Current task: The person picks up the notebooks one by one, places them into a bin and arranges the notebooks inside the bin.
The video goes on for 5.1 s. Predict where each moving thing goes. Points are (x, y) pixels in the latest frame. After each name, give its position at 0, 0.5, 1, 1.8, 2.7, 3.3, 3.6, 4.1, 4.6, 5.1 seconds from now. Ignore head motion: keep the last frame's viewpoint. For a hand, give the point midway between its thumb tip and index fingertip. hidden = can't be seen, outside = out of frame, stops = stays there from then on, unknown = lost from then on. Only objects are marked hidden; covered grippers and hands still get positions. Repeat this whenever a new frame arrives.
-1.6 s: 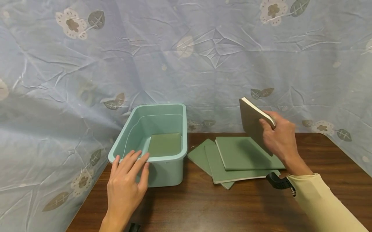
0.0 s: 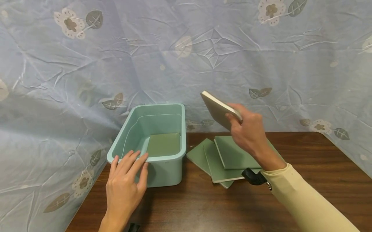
tan notebook: (219, 111) (216, 108) (212, 105) (185, 117) (191, 126) (190, 126) stops
right hand: (218, 110) (216, 108) (210, 106) (186, 119) (188, 138) stops

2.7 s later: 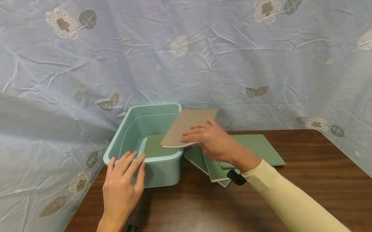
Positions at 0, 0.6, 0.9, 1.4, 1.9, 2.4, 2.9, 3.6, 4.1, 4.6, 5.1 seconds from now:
tan notebook: (188, 126) (186, 126) (186, 126) (186, 126) (184, 126) (184, 126) (183, 126) (180, 126) (178, 128) (172, 142) (173, 140)
right hand: (185, 138) (184, 140) (184, 140) (185, 140) (185, 140) (185, 140) (183, 141) (179, 143) (178, 145) (178, 139) (183, 138)

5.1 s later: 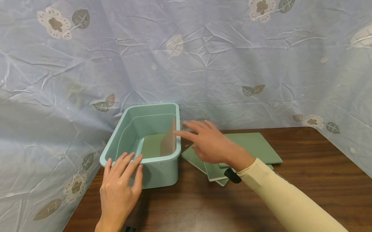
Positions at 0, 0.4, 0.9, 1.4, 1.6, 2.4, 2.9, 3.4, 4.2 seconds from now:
right hand: (180, 138) (182, 141) (189, 142) (200, 149) (204, 152) (207, 158) (208, 158) unknown

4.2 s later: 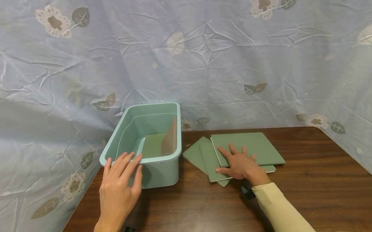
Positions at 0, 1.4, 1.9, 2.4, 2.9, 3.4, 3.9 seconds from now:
thick green notebook: (248, 147) (249, 149) (250, 148) (249, 148) (248, 148) (250, 144) (243, 135)
right hand: (211, 155) (216, 153) (216, 152) (215, 152) (215, 150) (221, 141) (231, 130)

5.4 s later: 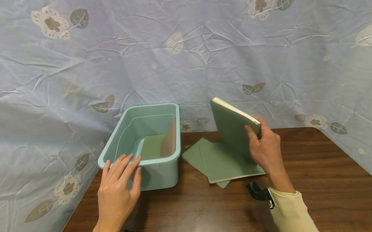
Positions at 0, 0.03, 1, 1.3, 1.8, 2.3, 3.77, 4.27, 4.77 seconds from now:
thick green notebook: (237, 132) (237, 132) (236, 131) (235, 128) (228, 116) (217, 110) (184, 96) (173, 92) (163, 93)
right hand: (239, 122) (239, 123) (237, 131) (237, 131) (233, 124) (222, 123) (194, 125) (186, 122) (179, 121)

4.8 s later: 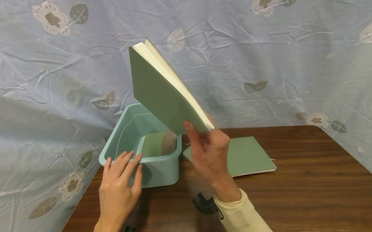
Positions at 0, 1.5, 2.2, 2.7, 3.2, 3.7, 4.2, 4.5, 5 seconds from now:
thick green notebook: (166, 92) (170, 108) (168, 134) stops
right hand: (181, 121) (177, 116) (184, 109) (184, 113) (188, 121) (190, 127) (195, 134) (199, 136) (203, 143)

